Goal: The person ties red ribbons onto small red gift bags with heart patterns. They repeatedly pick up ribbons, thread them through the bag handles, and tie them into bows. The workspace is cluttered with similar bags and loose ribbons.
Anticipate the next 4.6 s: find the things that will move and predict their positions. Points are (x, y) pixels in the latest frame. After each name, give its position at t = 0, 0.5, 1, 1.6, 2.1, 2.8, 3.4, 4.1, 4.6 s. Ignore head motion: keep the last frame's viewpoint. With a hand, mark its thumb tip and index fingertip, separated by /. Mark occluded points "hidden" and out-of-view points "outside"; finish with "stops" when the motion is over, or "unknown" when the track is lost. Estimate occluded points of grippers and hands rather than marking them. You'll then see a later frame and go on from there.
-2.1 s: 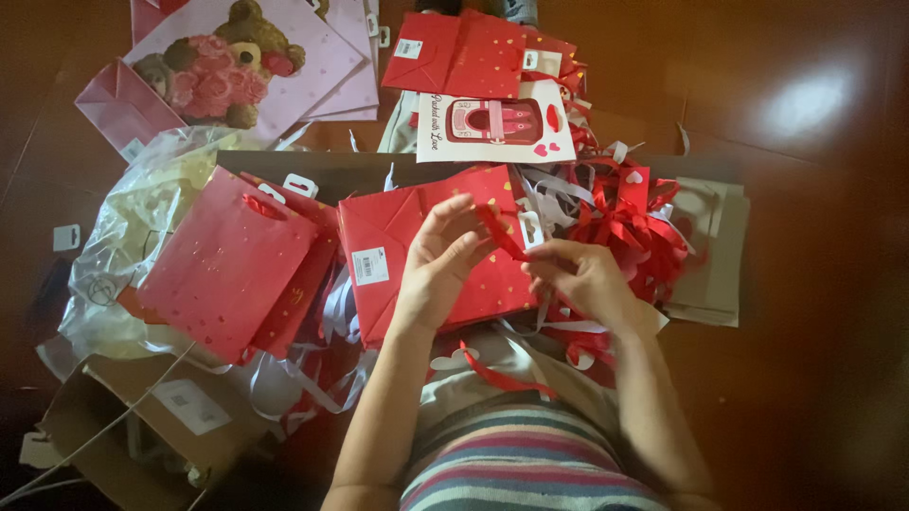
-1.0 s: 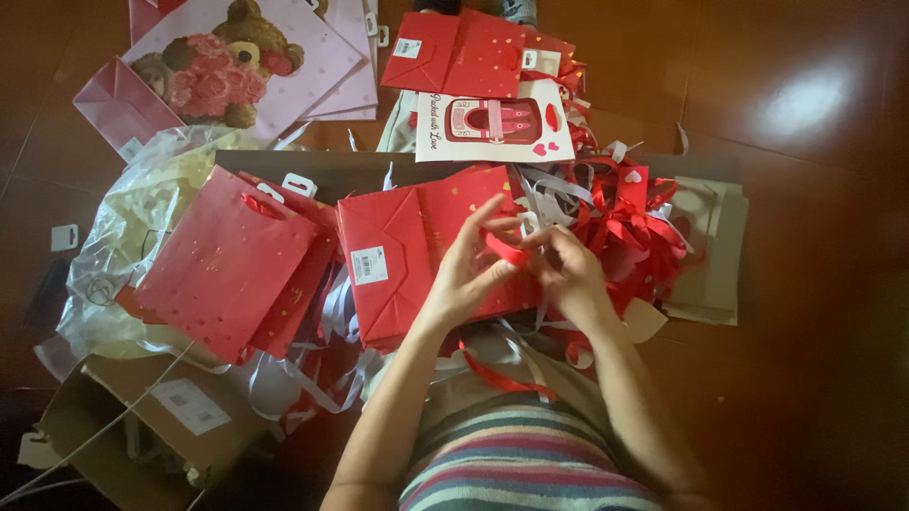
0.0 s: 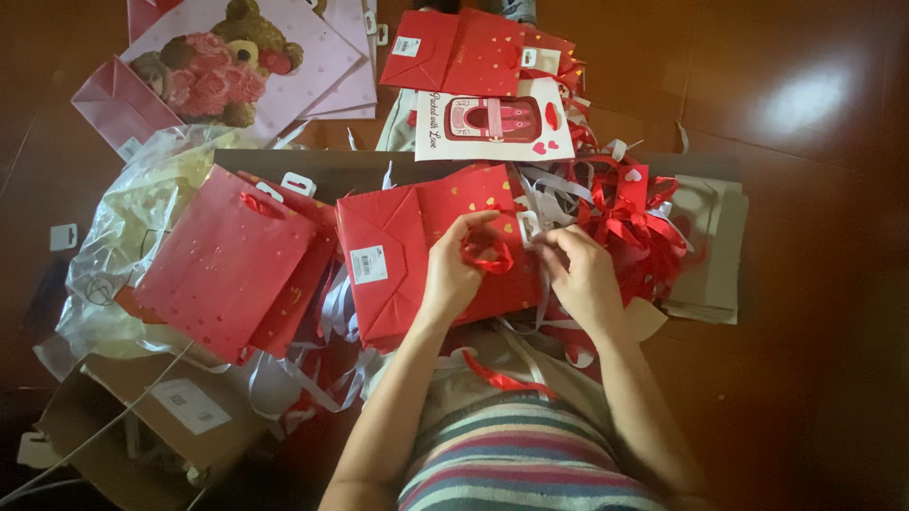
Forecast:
left hand: (485, 259)/(496, 214) (485, 261)/(498, 220) (487, 261)/(502, 229) (488, 259)/(493, 227) (490, 260)/(493, 225) (481, 267)/(499, 237) (480, 269)/(499, 245) (480, 272)/(482, 224) (467, 257)/(468, 214)
right hand: (540, 249)/(541, 240) (542, 250)/(542, 223) (535, 254)/(536, 226) (536, 242)/(528, 204) (518, 249)/(517, 204) (527, 269)/(514, 249) (516, 272)/(509, 257) (522, 266)/(515, 248) (571, 277)/(572, 274)

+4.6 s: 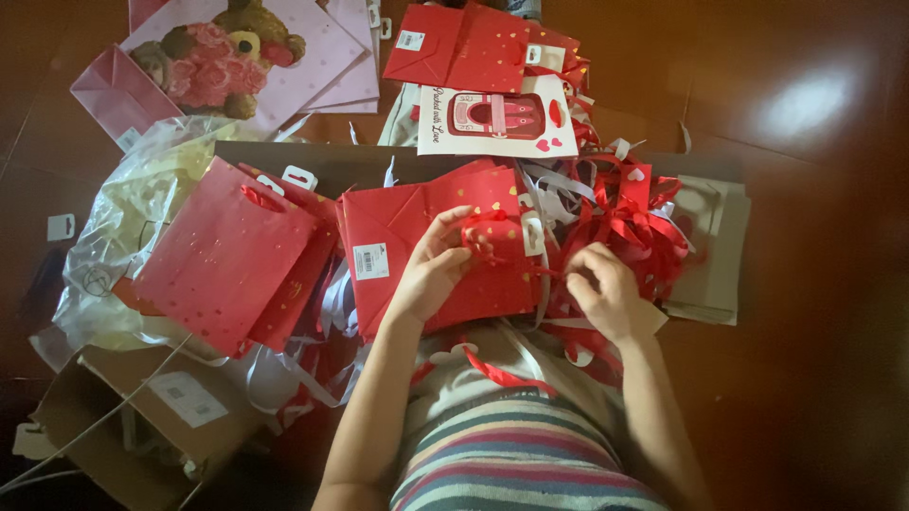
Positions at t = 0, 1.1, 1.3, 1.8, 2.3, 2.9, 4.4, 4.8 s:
red gift bag with gold hearts: (440, 254) (441, 256) (440, 257) (439, 257) (501, 99) (484, 70) stops
red satin ribbon: (490, 241) hidden hidden (506, 232) (583, 103) hidden hidden hidden
left hand: (469, 254)/(470, 210) (477, 240)/(486, 215) (474, 242)/(486, 217) (476, 255)/(484, 226) (489, 243)/(494, 227) (529, 259)/(503, 201) (520, 262)/(522, 237) (485, 300)/(490, 299)
right hand: (573, 275)/(574, 272) (615, 256)/(628, 217) (554, 254)/(559, 216) (517, 266)/(510, 244) (578, 138)/(574, 117) (584, 185)/(580, 173) (566, 229)/(569, 179) (581, 217)/(575, 179)

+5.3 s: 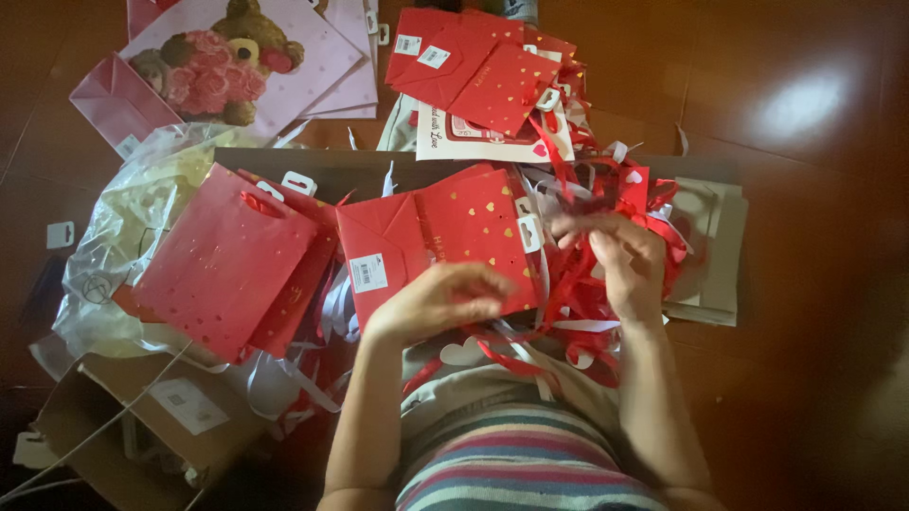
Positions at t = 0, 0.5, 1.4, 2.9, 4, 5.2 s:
red satin ribbon: (565, 227) (536, 260) (498, 280) (514, 245) (533, 236) (508, 239)
heart-shaped gift tag: (579, 210) (549, 275) hidden hidden (530, 244) hidden
left hand: (496, 311)/(507, 295) (532, 275)/(537, 263) (479, 226)/(488, 228) (512, 247)/(510, 252) (514, 255)/(510, 248) (402, 243)/(412, 237)
right hand: (598, 241)/(571, 231) (581, 280)/(559, 280) (532, 323)/(511, 318) (510, 247)/(512, 236) (552, 237)/(553, 236) (605, 244)/(601, 240)

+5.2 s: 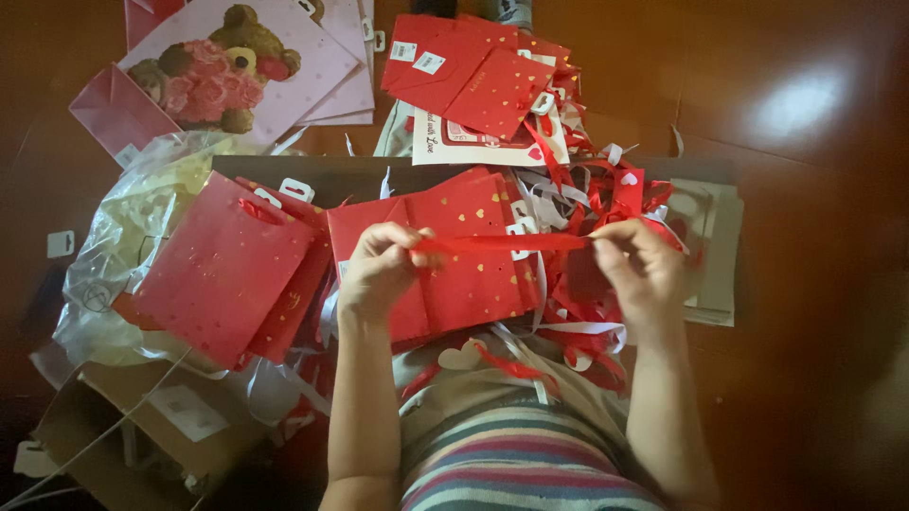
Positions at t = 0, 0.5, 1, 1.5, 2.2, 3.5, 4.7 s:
red satin ribbon: (504, 243) (520, 265) (473, 251) (460, 243) (491, 261) (466, 267) (476, 257)
heart-shaped gift tag: hidden (507, 308) (509, 334) (510, 359) hidden hidden hidden
left hand: (398, 248)/(409, 242) (495, 248)/(501, 229) (459, 181)/(461, 161) (447, 158)/(442, 147) (477, 209)/(469, 222) (477, 224)/(463, 213) (474, 216)/(469, 211)
right hand: (601, 247)/(597, 242) (509, 294)/(510, 286) (512, 315)/(497, 302) (508, 344)/(490, 335) (529, 251)/(519, 224) (502, 218)/(490, 216) (508, 204)/(507, 201)

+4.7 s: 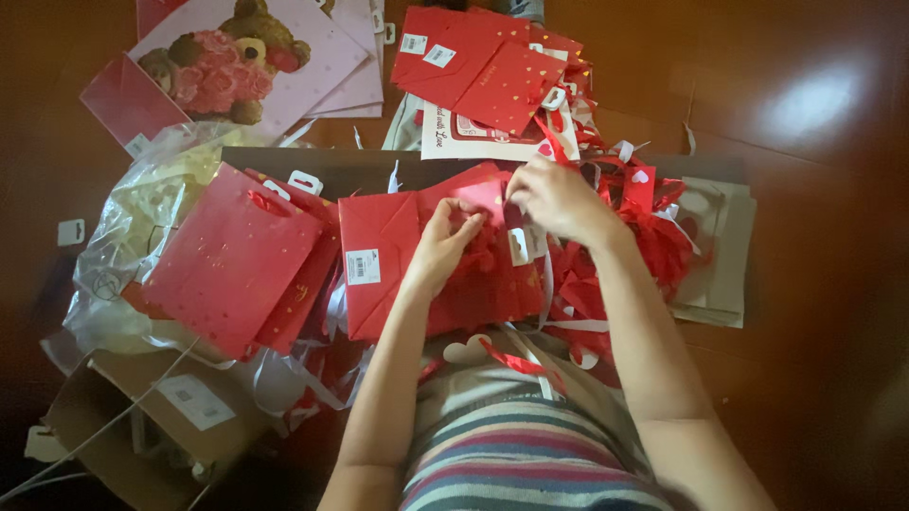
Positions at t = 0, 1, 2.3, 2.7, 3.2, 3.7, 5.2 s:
red satin ribbon: (483, 253) (487, 257) (525, 275) (513, 263) (525, 271) (513, 287) (531, 260)
heart-shaped gift tag: hidden hidden (533, 287) (530, 308) (532, 309) (529, 301) (541, 296)
left hand: (481, 211)/(476, 207) (452, 244)/(465, 214) (519, 293)/(514, 281) (529, 303)/(525, 304) (526, 302)/(529, 297) (514, 299)/(520, 294) (536, 275)/(550, 257)
right hand: (515, 200)/(515, 196) (506, 318)/(509, 258) (528, 301)/(524, 282) (533, 287)/(527, 262) (563, 293)/(559, 281) (579, 259)/(553, 250) (555, 291)/(561, 283)

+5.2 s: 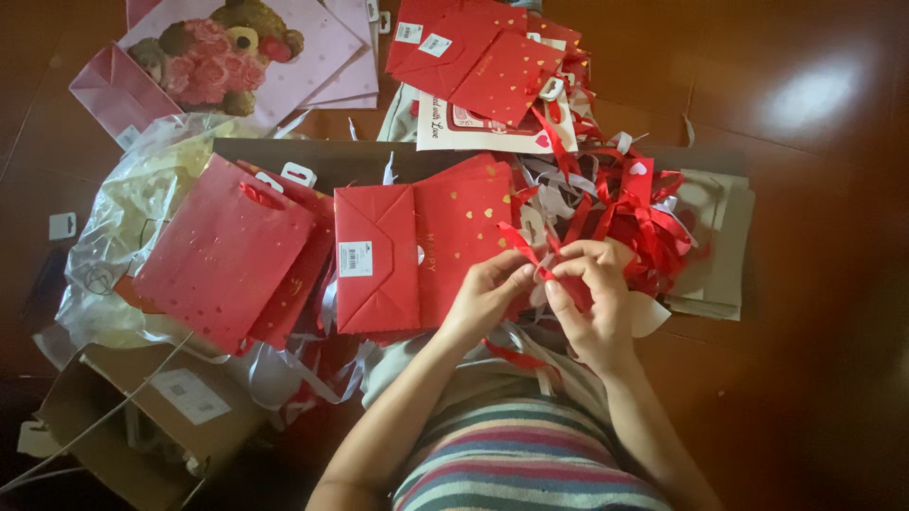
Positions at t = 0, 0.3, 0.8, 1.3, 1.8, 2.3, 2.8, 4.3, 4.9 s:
red satin ribbon: (527, 254) (526, 254) (510, 249) (512, 242) (498, 253) (479, 251) (481, 243) (469, 234) (467, 229)
heart-shaped gift tag: (537, 290) (537, 290) (534, 281) (539, 287) (505, 302) (466, 291) hidden hidden hidden
left hand: (532, 269)/(547, 251) (525, 269)/(542, 253) (517, 271)/(543, 261) (501, 267)/(511, 250) (495, 277)/(507, 257) (457, 272)/(460, 234) (507, 295)/(511, 274) (490, 279)/(486, 272) (464, 252)/(456, 220)
right hand: (551, 285)/(557, 277) (552, 285)/(557, 279) (546, 290)/(557, 270) (541, 306)/(533, 291) (543, 289)/(536, 273) (514, 310)/(511, 296) (526, 293)/(522, 277) (514, 285)/(514, 272) (520, 284)/(520, 278)

